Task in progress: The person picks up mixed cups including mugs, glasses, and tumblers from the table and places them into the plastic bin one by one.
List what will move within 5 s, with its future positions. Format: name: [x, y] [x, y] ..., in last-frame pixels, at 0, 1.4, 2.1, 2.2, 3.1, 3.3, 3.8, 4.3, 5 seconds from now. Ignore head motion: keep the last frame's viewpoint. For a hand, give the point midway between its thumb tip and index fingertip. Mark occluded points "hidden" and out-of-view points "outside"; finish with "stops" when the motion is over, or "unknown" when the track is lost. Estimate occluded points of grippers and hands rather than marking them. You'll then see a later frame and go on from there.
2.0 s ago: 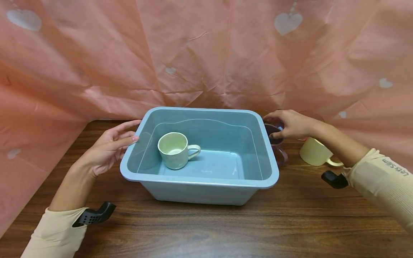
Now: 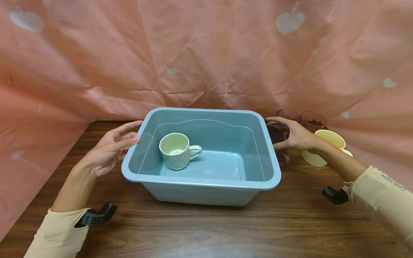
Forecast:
large purple mug: [277, 143] [277, 145] [278, 145] [278, 145] [280, 146] [282, 146] [284, 144] [286, 142] [288, 139]
right hand: [271, 134] [273, 135] [274, 136] [274, 136] [281, 132] [284, 131] [288, 130] [291, 127] [294, 124]

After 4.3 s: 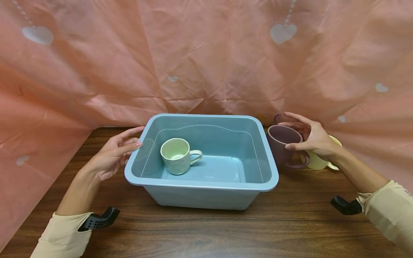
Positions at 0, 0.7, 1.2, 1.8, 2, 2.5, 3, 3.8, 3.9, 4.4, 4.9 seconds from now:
large purple mug: [283, 145] [285, 142] [286, 139] [289, 134] [290, 132] [291, 130] [293, 127] [292, 122] [292, 121] [294, 119] [293, 118]
right hand: [288, 131] [290, 128] [293, 125] [298, 119] [300, 117] [300, 114] [304, 110] [303, 105] [304, 105] [307, 102] [307, 101]

